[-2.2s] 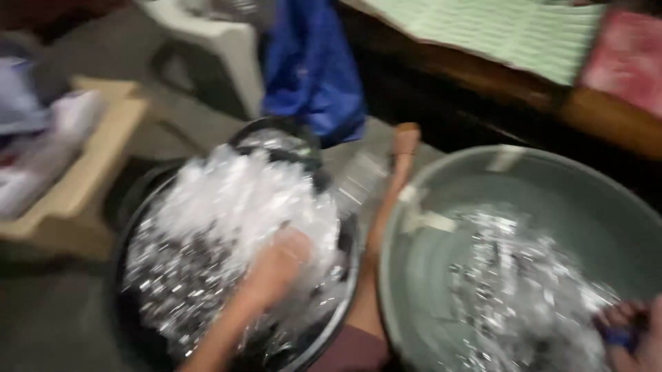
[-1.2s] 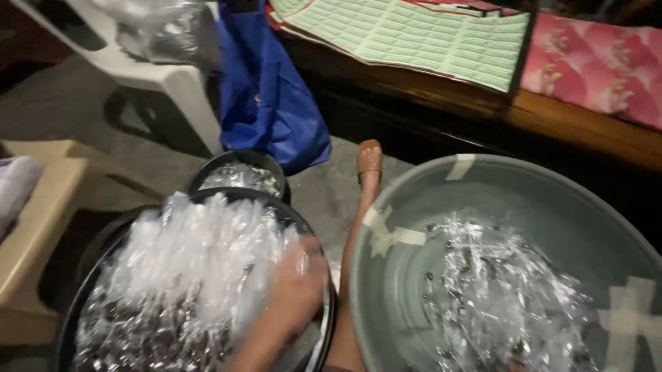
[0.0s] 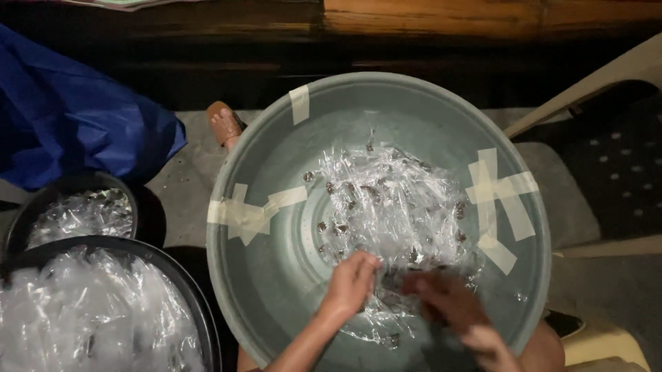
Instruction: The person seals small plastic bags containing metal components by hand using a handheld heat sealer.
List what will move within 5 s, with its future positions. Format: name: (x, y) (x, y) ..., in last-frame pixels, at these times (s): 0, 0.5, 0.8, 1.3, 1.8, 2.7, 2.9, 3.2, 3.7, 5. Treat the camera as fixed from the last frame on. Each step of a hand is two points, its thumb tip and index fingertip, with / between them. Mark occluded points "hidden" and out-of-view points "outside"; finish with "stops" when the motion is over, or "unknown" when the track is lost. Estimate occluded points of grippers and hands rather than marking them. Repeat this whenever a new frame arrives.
small blue and metal stapler: (434, 300) (491, 269) (447, 264) (445, 253) (475, 250) (511, 260) (508, 259) (500, 250) (500, 261) (498, 252)
bunch of clear plastic packets: (398, 283) (427, 273) (405, 275) (401, 272) (420, 260) (438, 263) (428, 262) (424, 262) (415, 275) (407, 274)
left hand: (370, 263)/(379, 276) (370, 282)/(380, 297) (383, 280)/(391, 296) (391, 292)/(394, 309) (372, 248)/(369, 263) (397, 197)/(399, 196) (404, 202)/(407, 195) (404, 227)/(413, 217) (385, 237)/(385, 230) (381, 270)/(402, 265)
right hand: (421, 279)/(409, 275) (467, 258)/(458, 243) (428, 249)/(413, 241) (428, 246)/(413, 230) (443, 249)/(447, 242) (475, 256)/(472, 254) (465, 258)/(459, 254) (448, 252)/(454, 254) (439, 267)/(437, 242) (438, 248)/(435, 214)

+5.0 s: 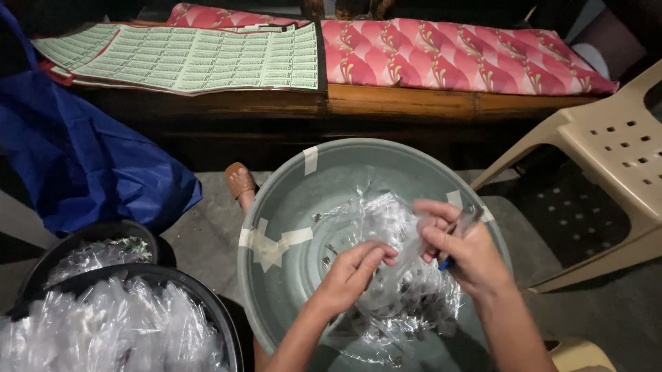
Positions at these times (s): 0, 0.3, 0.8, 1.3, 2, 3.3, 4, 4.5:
small blue and metal stapler: (458, 236) (447, 232) (428, 241) (405, 242) (410, 237) (487, 291) (482, 288) (481, 280)
bunch of clear plastic packets: (400, 258) (395, 264) (387, 276) (377, 272) (363, 301) hidden hidden hidden
left hand: (382, 252)/(396, 254) (373, 251)/(390, 255) (378, 274)/(390, 255) (375, 258)/(379, 279) (337, 336)/(343, 349) (380, 343)/(369, 346) (320, 252)/(317, 257) (330, 240)/(313, 229)
right hand: (419, 236)/(415, 217) (413, 234)/(418, 233) (390, 251)/(395, 247) (391, 220)/(381, 221) (399, 214)/(394, 241) (458, 293)/(449, 283) (457, 283)/(455, 283) (449, 280)/(445, 278)

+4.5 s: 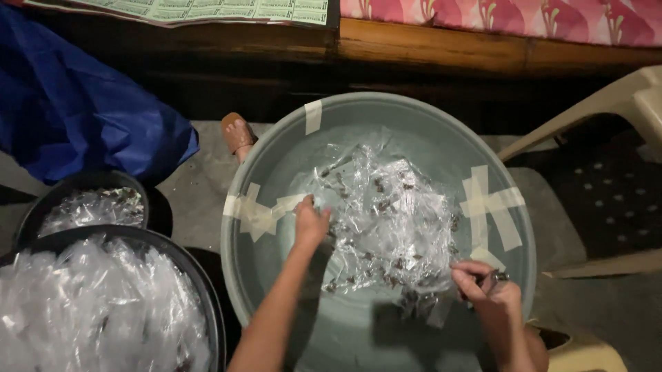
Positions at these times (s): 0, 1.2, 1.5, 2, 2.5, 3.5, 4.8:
small blue and metal stapler: (495, 280) (483, 272) (474, 256) (456, 242) (467, 237) (490, 247) (440, 252)
bunch of clear plastic packets: (427, 289) (419, 280) (415, 263) (403, 262) (406, 257) (421, 280) (386, 273)
left hand: (329, 210)/(312, 196) (339, 198)/(340, 203) (382, 197)/(384, 192) (399, 246)/(394, 239) (381, 244)/(392, 243) (410, 302)/(409, 307) (367, 231)/(349, 201)
right hand: (457, 275)/(452, 272) (451, 269)/(450, 270) (439, 255)/(437, 246) (420, 229)/(422, 229) (428, 227)/(432, 224) (448, 239)/(454, 241) (400, 260)/(405, 242)

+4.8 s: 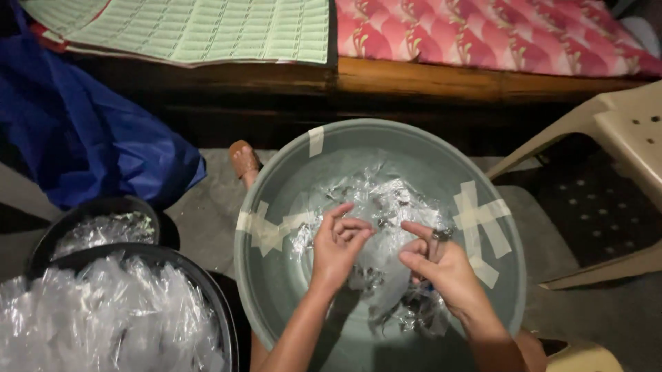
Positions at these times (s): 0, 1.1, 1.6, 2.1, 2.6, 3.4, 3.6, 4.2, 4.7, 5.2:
small blue and metal stapler: (435, 248) (404, 250) (442, 240) (360, 261) (409, 262) (426, 262) (447, 250) (446, 248) (414, 260) (472, 264)
bunch of clear plastic packets: (388, 271) (379, 273) (156, 293) (43, 333) hidden hidden hidden hidden hidden hidden
bunch of clear plastic packets: hidden hidden hidden hidden (382, 277) (388, 275) (400, 279) (398, 273) (393, 286) (409, 278)
left hand: (370, 233)/(352, 207) (377, 275)/(375, 294) (144, 356)/(154, 358) (73, 350)/(41, 338) (339, 239)/(325, 243) (341, 220)/(340, 219) (309, 229)/(318, 225) (391, 262)/(390, 255) (398, 274)/(405, 290) (327, 227)/(318, 229)
right hand: (400, 256)/(404, 242) (398, 221)/(380, 236) (423, 224)/(419, 242) (353, 265)/(354, 256) (395, 265)/(393, 261) (404, 255)/(403, 255) (420, 241)/(421, 236) (415, 239)/(412, 235) (388, 267)/(386, 262) (450, 261)/(452, 267)

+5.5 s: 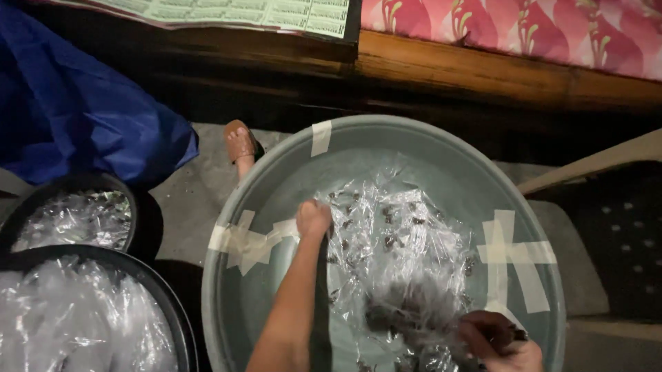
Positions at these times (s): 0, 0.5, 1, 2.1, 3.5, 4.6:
small blue and metal stapler: (511, 335) (520, 347) (524, 354) (450, 340) outside (475, 318)
bunch of clear plastic packets: (419, 310) (429, 336) (438, 358) (383, 339) (470, 340) (393, 338)
left hand: (324, 204)/(319, 208) (301, 261)/(312, 262) (349, 276)/(348, 275) (377, 291)/(371, 302) (359, 303)/(344, 299) (377, 329)/(387, 322)
right hand: (463, 327)/(463, 327) (474, 333)/(472, 328) (478, 342)/(477, 337) (399, 351)/(398, 299) (520, 341)/(527, 343) (418, 315)/(424, 312)

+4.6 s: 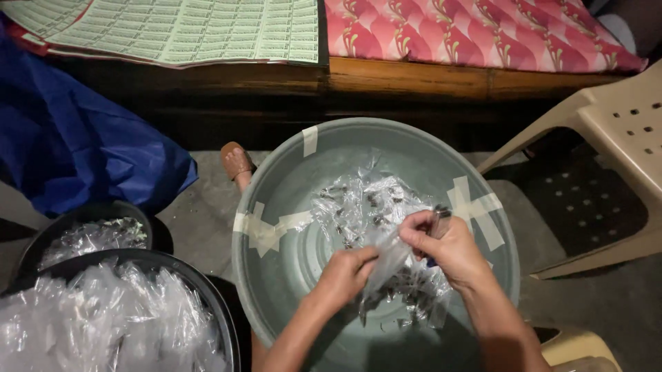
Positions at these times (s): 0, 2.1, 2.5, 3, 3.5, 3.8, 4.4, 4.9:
small blue and metal stapler: (438, 229) hidden (484, 289) (520, 290) (512, 282) (510, 275) (479, 265) (470, 252)
bunch of clear plastic packets: hidden hidden hidden (458, 287) (453, 279) (433, 278) (418, 271) (405, 263)
loose pile of small filled plastic packets: (372, 222) (372, 222) (391, 222) (344, 225) (339, 234) stops
right hand: (400, 237)/(403, 235) (461, 295)/(462, 290) (482, 297)/(477, 296) (490, 282)/(480, 278) (481, 267)/(482, 263) (474, 262)/(473, 262) (451, 265)/(446, 261) (428, 252)/(425, 247)

